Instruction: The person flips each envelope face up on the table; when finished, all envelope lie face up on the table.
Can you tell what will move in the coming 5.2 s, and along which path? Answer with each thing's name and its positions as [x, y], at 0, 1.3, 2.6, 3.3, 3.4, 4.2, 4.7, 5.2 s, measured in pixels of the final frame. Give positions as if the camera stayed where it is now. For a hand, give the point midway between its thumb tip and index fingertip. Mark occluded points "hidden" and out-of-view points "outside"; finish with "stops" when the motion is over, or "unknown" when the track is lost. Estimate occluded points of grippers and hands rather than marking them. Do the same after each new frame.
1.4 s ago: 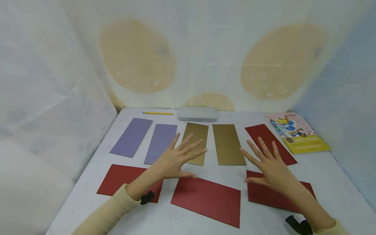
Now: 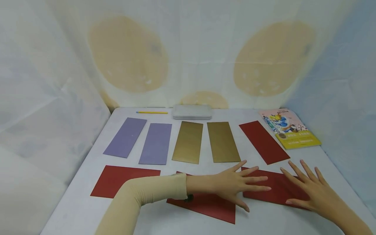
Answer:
red envelope: [276, 188] [277, 189] [281, 189] [283, 182] [283, 182] [283, 176] [281, 183] [281, 194]
left hand: [259, 199] [253, 187] [260, 188] [258, 176] [257, 174] [256, 166] [253, 169] [252, 177]
right hand: [282, 185] [297, 196] [319, 190] [315, 179] [315, 177] [316, 172] [310, 176] [306, 186]

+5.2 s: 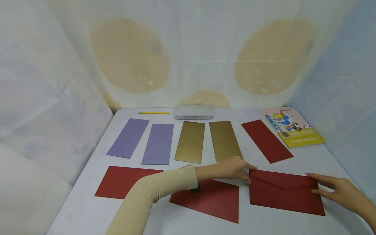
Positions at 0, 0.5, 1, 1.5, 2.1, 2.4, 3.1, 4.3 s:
left hand: [255, 176] [253, 180] [249, 188] [248, 192] [244, 193] [234, 192] [205, 195] [178, 192]
right hand: [310, 185] [308, 186] [308, 190] [305, 191] [296, 183] [283, 180] [254, 181] [216, 191]

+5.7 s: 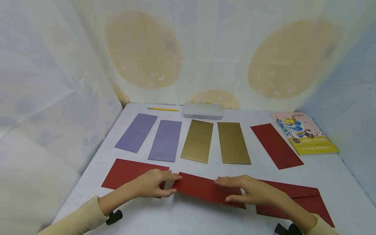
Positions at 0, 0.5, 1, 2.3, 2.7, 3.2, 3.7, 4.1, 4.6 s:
red envelope: [209, 189] [210, 181] [208, 178] [208, 170] [208, 169] [210, 175] [210, 185] stops
left hand: [180, 185] [181, 178] [181, 177] [181, 164] [182, 161] [183, 165] [184, 173] [184, 174] [184, 179]
right hand: [221, 191] [229, 196] [228, 185] [230, 162] [230, 161] [231, 166] [230, 176] [230, 178] [231, 182]

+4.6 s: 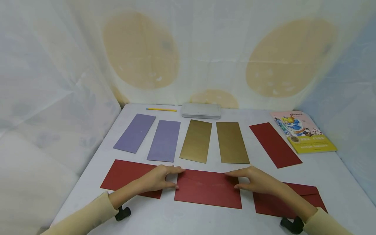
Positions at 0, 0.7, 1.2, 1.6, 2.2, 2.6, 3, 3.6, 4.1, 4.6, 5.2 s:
left hand: [183, 180] [181, 184] [170, 181] [155, 181] [130, 183] [118, 182] [118, 182] [121, 183] [120, 184] [117, 183] [116, 182]
right hand: [230, 182] [228, 180] [219, 173] [205, 167] [176, 168] [160, 174] [152, 178] stops

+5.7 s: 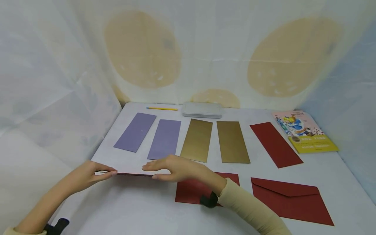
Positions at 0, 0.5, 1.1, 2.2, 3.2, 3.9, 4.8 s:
red envelope: [134, 174] [135, 170] [139, 164] [140, 178] [140, 183] stops
left hand: [117, 174] [116, 163] [112, 157] [119, 165] [123, 169] [123, 181] [123, 176]
right hand: [150, 174] [151, 173] [157, 159] [160, 169] [163, 174] [167, 177] [168, 171]

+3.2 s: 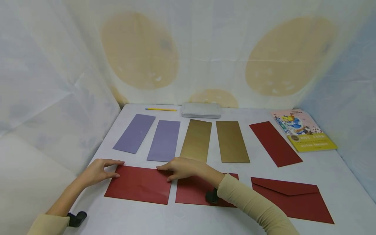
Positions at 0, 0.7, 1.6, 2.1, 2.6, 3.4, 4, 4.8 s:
left hand: [122, 170] [122, 183] [123, 178] [123, 160] [126, 150] [131, 146] stops
right hand: [163, 175] [167, 178] [168, 172] [170, 154] [158, 146] [145, 137] stops

